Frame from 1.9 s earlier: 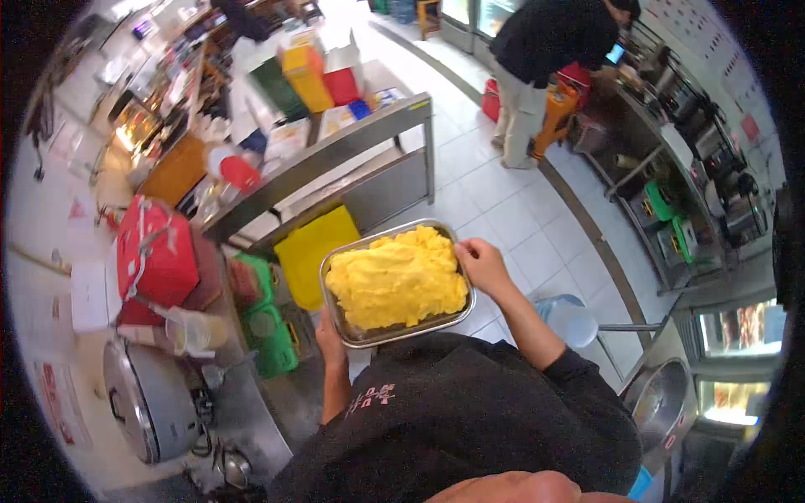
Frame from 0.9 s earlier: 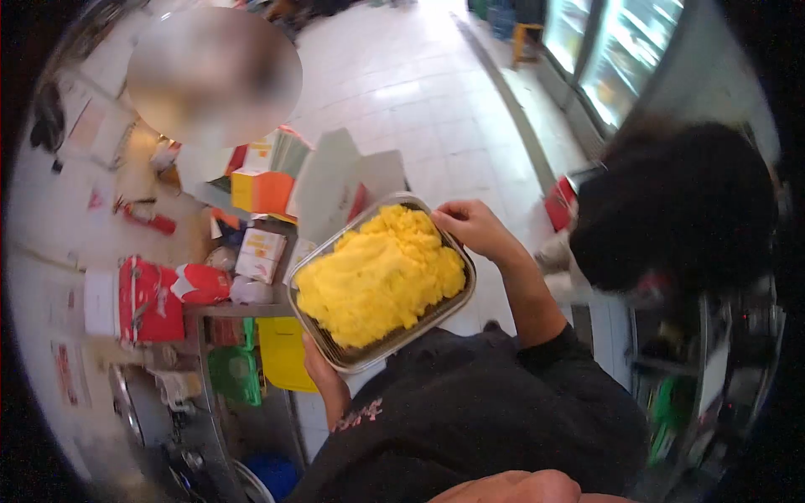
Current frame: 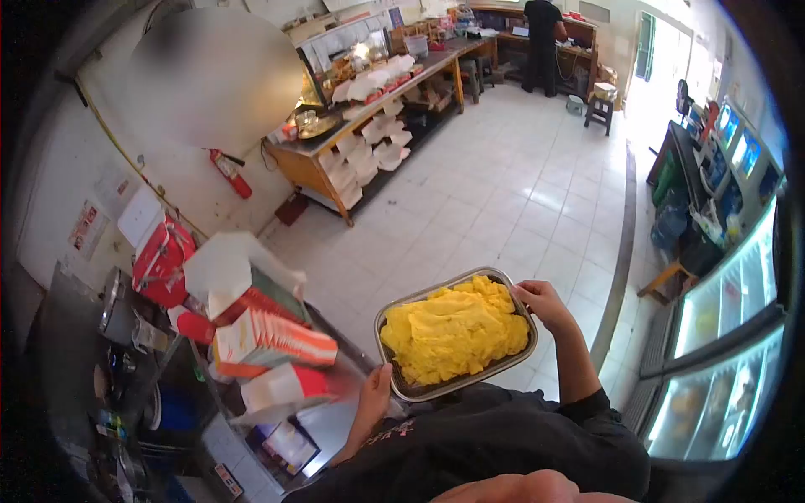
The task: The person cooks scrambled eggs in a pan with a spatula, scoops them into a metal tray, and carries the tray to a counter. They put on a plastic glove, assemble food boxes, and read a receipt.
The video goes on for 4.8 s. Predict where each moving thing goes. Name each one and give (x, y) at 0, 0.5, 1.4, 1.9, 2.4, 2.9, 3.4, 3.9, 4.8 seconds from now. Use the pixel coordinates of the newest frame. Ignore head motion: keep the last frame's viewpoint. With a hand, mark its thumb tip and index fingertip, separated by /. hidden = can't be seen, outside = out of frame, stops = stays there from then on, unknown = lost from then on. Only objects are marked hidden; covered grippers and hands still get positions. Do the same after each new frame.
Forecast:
metal tray full of scrambled eggs: (455, 333) (520, 182) (491, 77) (466, 63) (440, 56) (433, 63) (433, 67) (423, 68) (423, 68)
left hand: (388, 366)/(399, 372) (476, 168)/(472, 183) (470, 70)/(470, 79) (448, 56)/(447, 63) (427, 51)/(428, 60) (395, 60)/(394, 67) (397, 61)/(398, 65) (395, 56)/(396, 61) (394, 55)/(397, 55)
right hand: (515, 289)/(511, 295) (562, 164)/(558, 170) (511, 66)/(511, 70) (483, 54)/(483, 57) (451, 48)/(451, 51) (438, 53)/(438, 55) (438, 55)/(438, 57) (417, 41)/(414, 40) (415, 44)/(415, 45)

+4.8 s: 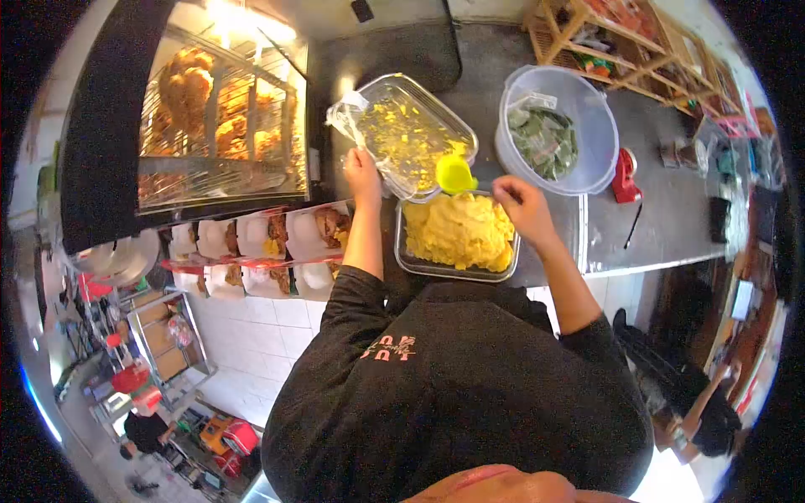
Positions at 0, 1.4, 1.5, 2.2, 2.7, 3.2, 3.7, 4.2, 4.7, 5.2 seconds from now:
metal tray full of scrambled eggs: (458, 234) (458, 234) (458, 234) (458, 234) (458, 234) (458, 234) (458, 234) (454, 225) (406, 154) (377, 128)
metal mesh tray with egg scraps: (406, 136) (336, 226) (338, 260) (318, 347) (292, 351) (276, 346) (278, 342) (279, 350) (277, 376) (312, 399)
green measuring scoop: (455, 175) (436, 133) stops
black mesh food cover: (384, 35) (384, 35) (384, 35) (385, 44) (389, 2) (381, 19) (384, 48) (368, 81) stops
left hand: (361, 148)/(368, 160) (255, 268)/(271, 239) (251, 294)/(269, 263) (279, 386)/(288, 361) (277, 394)/(281, 369) (263, 390)/(269, 364) (256, 387)/(264, 361) (254, 386)/(261, 357) (261, 412)/(257, 386) (302, 446)/(298, 427)
right hand: (495, 192)/(495, 190) (495, 249)/(493, 226) (451, 214)/(436, 195) (420, 112)/(396, 103) (406, 64)/(389, 54) (397, 63)/(386, 53) (387, 89)/(378, 74) (471, 274)/(446, 253) (422, 199)/(395, 164) (398, 162)/(372, 120)

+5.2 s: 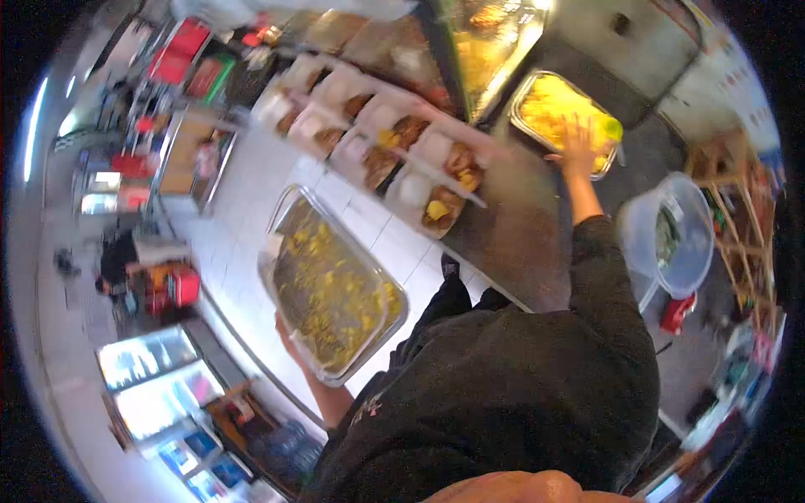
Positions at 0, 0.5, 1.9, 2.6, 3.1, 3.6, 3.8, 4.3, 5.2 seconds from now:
metal tray full of scrambled eggs: (565, 122) (546, 200) hidden hidden hidden hidden hidden hidden hidden
metal mesh tray with egg scraps: (332, 284) (284, 352) (330, 302) (325, 279) (282, 300) (174, 105) (203, 49) outside outside
clear plastic glove: hidden hidden (260, 359) (220, 299) (275, 375) (283, 347) (314, 339) hidden hidden
left hand: (279, 322)/(289, 301) (290, 327)/(302, 314) (225, 353)/(236, 351) (200, 295)/(211, 296) (271, 379)/(275, 379) (271, 345)/(275, 347) (302, 335)/(311, 339) (317, 288)/(330, 290) (308, 286)/(319, 284)
right hand: (551, 160)/(562, 115) (399, 255)/(384, 258) (384, 300)/(383, 284) (354, 332)/(354, 323) (320, 353)/(315, 343) (186, 116)/(189, 108) (219, 48)/(223, 43) outside outside

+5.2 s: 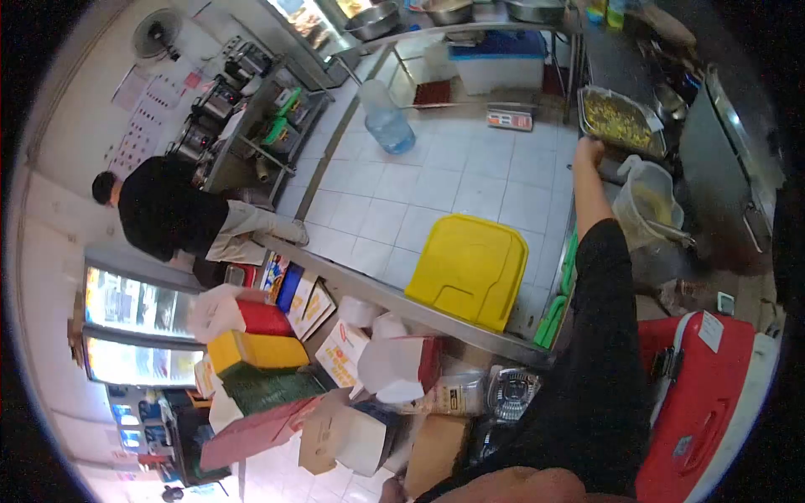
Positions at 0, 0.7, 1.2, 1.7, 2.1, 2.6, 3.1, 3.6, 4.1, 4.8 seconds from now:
metal mesh tray with egg scraps: (621, 123) (640, 219) hidden hidden hidden hidden hidden hidden hidden hidden
clear plastic glove: hidden (416, 487) outside outside outside hidden hidden hidden hidden hidden
left hand: (403, 472)/(412, 473) (411, 475)/(417, 475) (371, 501)/outside outside outside unknown
right hand: (589, 138)/(595, 139) (445, 344)/(441, 321) outside outside outside unknown

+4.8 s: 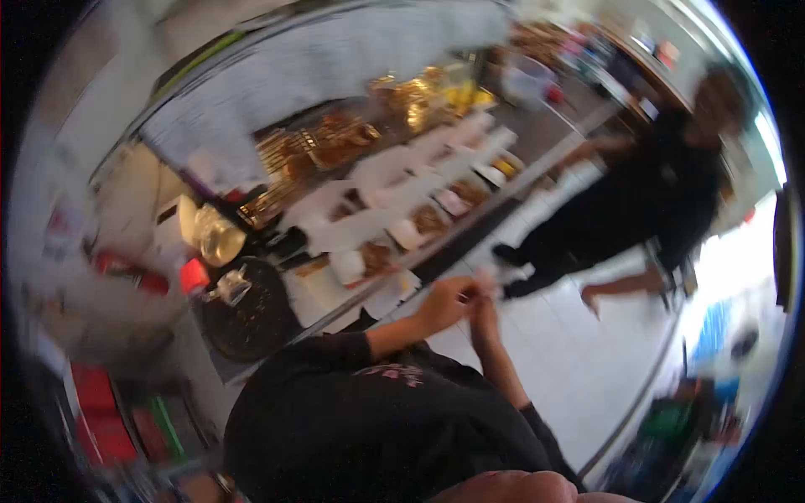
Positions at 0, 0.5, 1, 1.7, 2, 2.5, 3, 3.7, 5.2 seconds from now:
clear plastic glove: (484, 287) (473, 231) hidden hidden hidden hidden hidden hidden hidden
long paper receipt: hidden (235, 145) (235, 145) (294, 165) (483, 105) (473, 143) (477, 141) (492, 150) (512, 109)
open food box with wrapped rice and chicken: (459, 197) (459, 197) (459, 197) (459, 197) (459, 197) (459, 197) (459, 197) (459, 197) (495, 177)
open food box with rice, chicken and egg: hidden (476, 146) (476, 146) (476, 146) (476, 146) (476, 146) (476, 146) (488, 140) (505, 122)
open food box with rice, chicken and egg: hidden (437, 164) (437, 164) (437, 164) (437, 164) (437, 164) (437, 164) (442, 155) (476, 142)
left hand: (480, 300)/(477, 293) (469, 247)/(466, 240) (409, 246)/(405, 240) (313, 264)/(313, 262) (333, 232)/(332, 235) (431, 153)/(426, 151) (472, 159)/(469, 147) (451, 144)/(447, 136) (486, 135)/(483, 134)
right hand: (484, 288)/(465, 280) (487, 219)/(481, 215) (391, 195)/(369, 204) (361, 148)/(356, 142) (505, 105)/(502, 103) (489, 123)/(488, 124) (491, 119)/(490, 117) (514, 134)/(514, 134) (507, 189)/(510, 178)

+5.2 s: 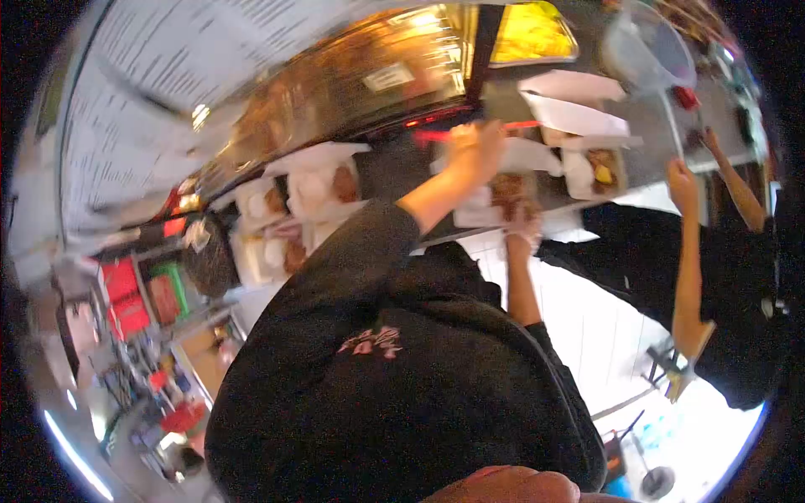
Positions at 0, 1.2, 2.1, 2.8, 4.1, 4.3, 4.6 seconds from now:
left hand: (495, 146)/(494, 139) (207, 263)/(200, 256) (115, 269)/(106, 273) (104, 259)/(96, 255) (106, 241)/(107, 233) (100, 244)/(100, 237) (122, 244)/(112, 233)
right hand: (509, 219)/(525, 205) (293, 209)/(299, 202) (237, 276)/(233, 266) (227, 274)/(223, 266) (277, 265)/(280, 257) (369, 246)/(375, 238) (541, 215)/(547, 210)

